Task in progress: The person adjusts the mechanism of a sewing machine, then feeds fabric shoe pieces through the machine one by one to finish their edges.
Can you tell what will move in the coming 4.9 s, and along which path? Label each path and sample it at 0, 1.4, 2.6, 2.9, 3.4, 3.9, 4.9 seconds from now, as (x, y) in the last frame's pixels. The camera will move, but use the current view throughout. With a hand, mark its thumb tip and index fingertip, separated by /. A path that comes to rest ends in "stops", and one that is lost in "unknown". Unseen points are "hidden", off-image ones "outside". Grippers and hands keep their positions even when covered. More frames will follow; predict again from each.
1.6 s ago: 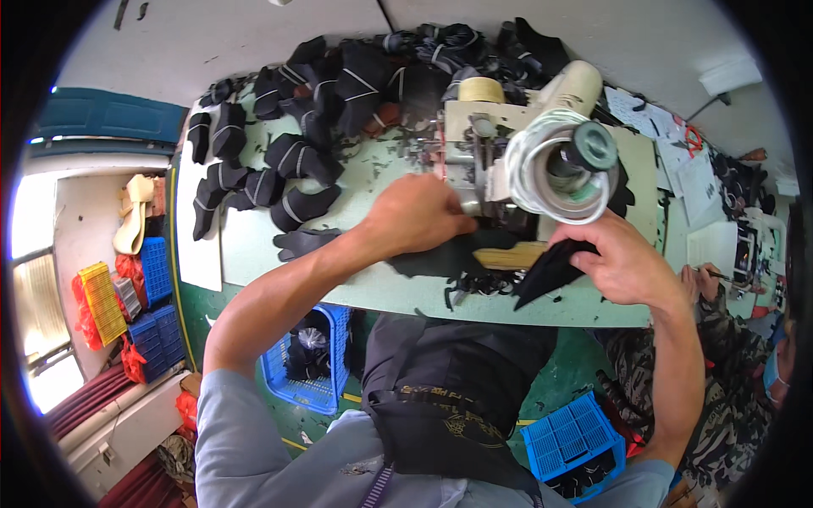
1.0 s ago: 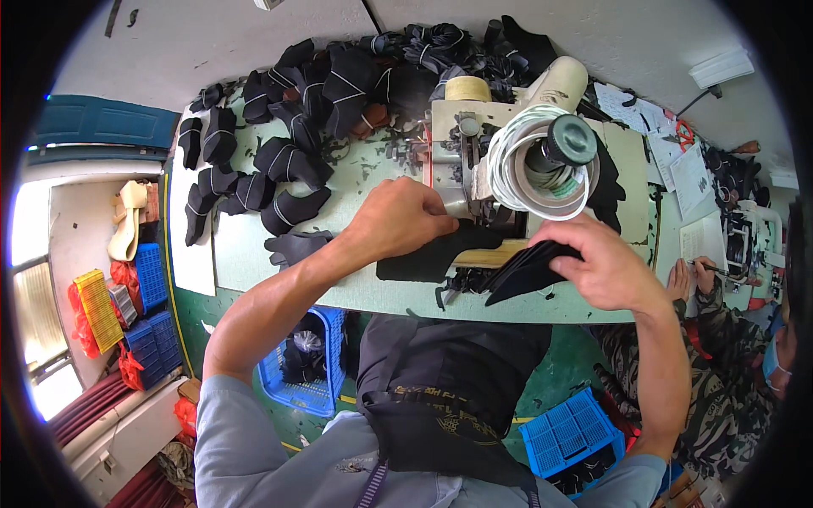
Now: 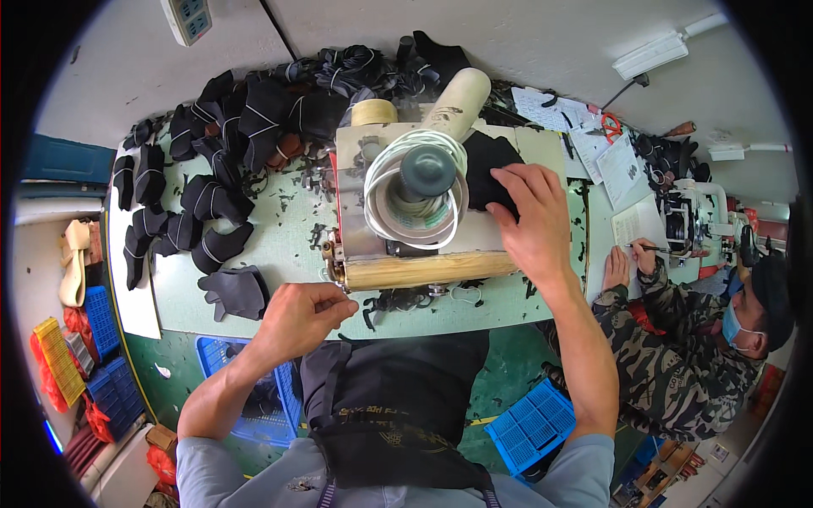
pile of black fabric shoe pieces: (492, 171) (502, 191) stops
black round machine adjustment knob: (428, 170) (428, 170) (439, 161) (442, 159) (342, 382) stops
left hand: (349, 306)/(342, 308) (371, 323)/(373, 309) (353, 355)/(355, 348) (335, 342)/(336, 339) (304, 291)/(310, 291) (299, 270)/(303, 270) (310, 271)/(308, 265)
right hand: (497, 210)/(503, 180) (496, 231)/(495, 224) (408, 204)/(383, 144) (417, 215)/(398, 160) (530, 266)/(512, 271) (473, 294)/(473, 284) (548, 249)/(544, 253)

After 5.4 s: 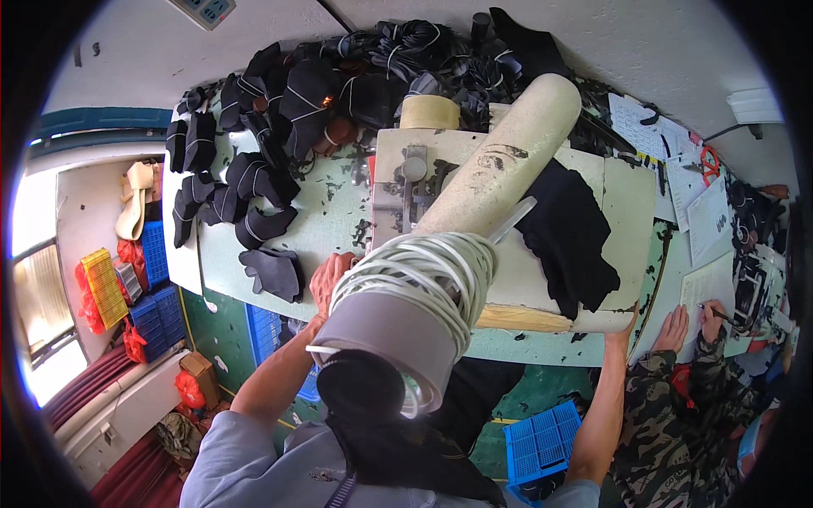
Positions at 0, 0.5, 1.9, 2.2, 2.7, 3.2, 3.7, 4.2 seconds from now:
stack of black fabric shoe pieces: (272, 273) (272, 273) (289, 274) (280, 289) (324, 405) (322, 442) (322, 419) (356, 378)
left hand: (352, 263)/(351, 259) (356, 260)/(354, 258) (274, 281)/(273, 249) (274, 306)/(274, 265) (297, 441)/(331, 323) (310, 495)/(358, 376) (341, 459)/(346, 359) (337, 374)/(370, 308)
right hand: (615, 291)/(609, 293) (624, 294)/(619, 290) (464, 306)/(477, 315) (417, 332)/(427, 317) (346, 427)/(332, 391) (354, 462)/(318, 424) (315, 458)/(315, 411) (358, 379)/(355, 354)

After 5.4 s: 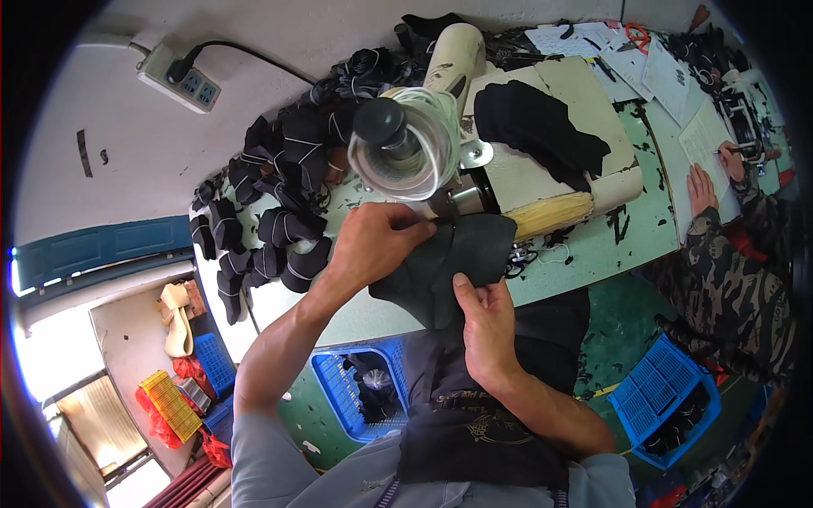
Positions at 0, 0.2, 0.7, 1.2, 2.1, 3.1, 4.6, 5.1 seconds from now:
stack of black fabric shoe pieces: (442, 267) (452, 263) (457, 268) (463, 263) (465, 269) (476, 265) (486, 264) (489, 264)
right hand: (459, 275)/(463, 254) (463, 270)/(469, 249) (475, 266)/(492, 247) (478, 269)/(499, 254) (482, 282)/(487, 260) (488, 272)/(490, 264) (499, 279)/(490, 258) (495, 284)/(495, 266)

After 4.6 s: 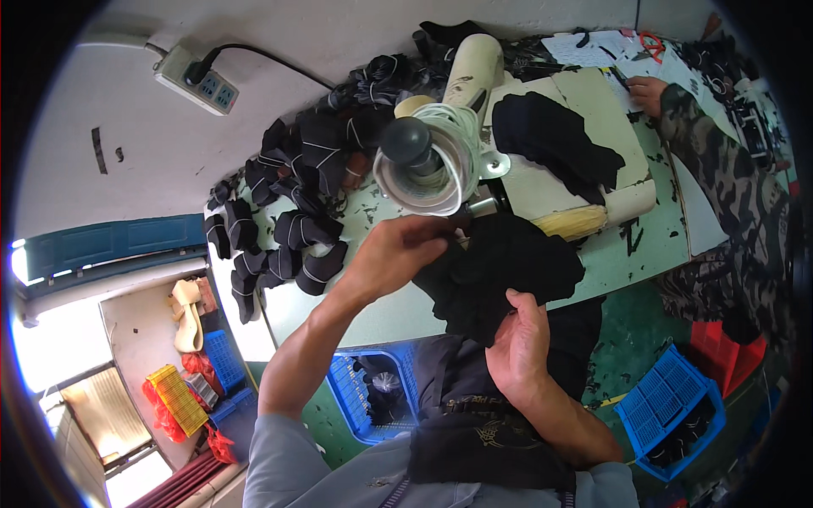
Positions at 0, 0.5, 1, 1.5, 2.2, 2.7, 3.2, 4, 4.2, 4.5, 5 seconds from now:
stack of black fabric shoe pieces: (500, 273) (503, 273) (492, 298) (469, 416) (469, 403) (447, 291) (437, 275) (477, 388) (474, 389) (479, 403) (489, 405)
single black fabric shoe piece: hidden hidden hidden hidden hidden hidden hidden (534, 309) (528, 316) (513, 332) (527, 341)
left hand: (446, 241)/(448, 221) (455, 237)/(443, 233) (483, 329)/(454, 272) (460, 435)/(467, 385) (460, 407)/(465, 365) (443, 268)/(443, 250) (448, 230)/(444, 228) (495, 346)/(488, 327) (494, 349)/(488, 343) (496, 355)/(488, 338) (497, 349)/(496, 338)
right hand: (513, 288)/(504, 266) (508, 293)/(510, 275) (485, 337)/(506, 273) (487, 408)/(477, 373) (477, 410)/(476, 363) (490, 272)/(491, 261) (514, 234)/(505, 196) (531, 360)/(527, 367) (526, 361)/(524, 368) (518, 342)/(510, 337) (514, 343)/(514, 329)

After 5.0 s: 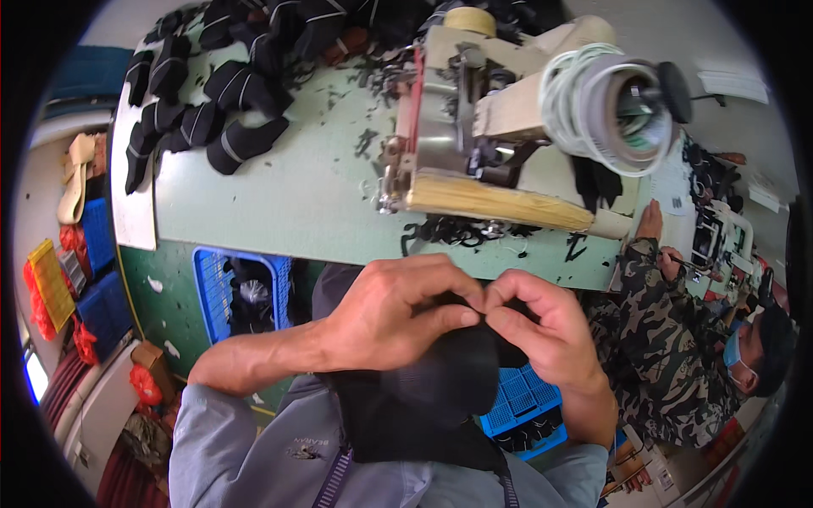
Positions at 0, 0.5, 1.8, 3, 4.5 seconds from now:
stack of black fabric shoe pieces: (438, 375) (407, 373) (393, 209) (400, 210) (417, 206)
single black fabric shoe piece: (495, 315) (611, 132) (614, 145) stops
black round machine adjustment knob: (673, 93) (673, 93) (597, 77) (605, 100) (605, 100)
left hand: (459, 313)/(461, 300) (391, 368)/(408, 337) (418, 167)/(411, 160) (420, 169)/(412, 161) (435, 165)/(432, 151)
right hand: (487, 314)/(490, 299) (604, 176)/(610, 161) (655, 139)/(651, 72) (522, 243)/(518, 228) (530, 200)/(513, 184)

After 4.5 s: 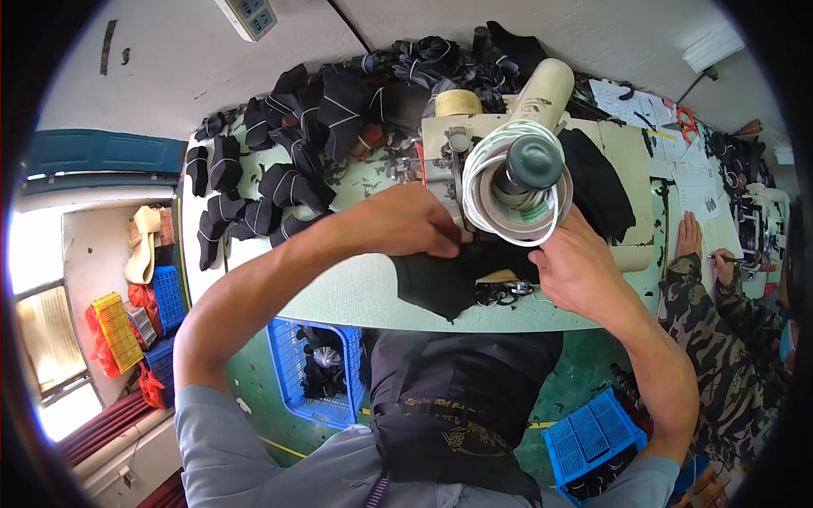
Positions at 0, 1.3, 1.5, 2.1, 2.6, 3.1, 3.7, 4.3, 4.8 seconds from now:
stack of black fabric shoe pieces: (442, 277) (432, 277) (457, 273) (460, 270) (470, 266) (491, 265) (510, 265) (529, 332) (505, 321)
left hand: (452, 240)/(452, 226) (446, 238)/(443, 225) (456, 241)/(458, 227) (441, 244)/(443, 231) (445, 251)/(446, 238) (444, 248)/(445, 238) (459, 238)/(449, 240) (520, 321)/(546, 307) (501, 325)/(507, 299)
right hand: (540, 255)/(521, 244) (563, 273)/(541, 262) (542, 261)/(518, 247) (551, 264)/(534, 246) (554, 268)/(536, 246) (551, 269)/(529, 247) (550, 276)/(531, 251) (537, 359)/(530, 360) (592, 219)/(618, 167)

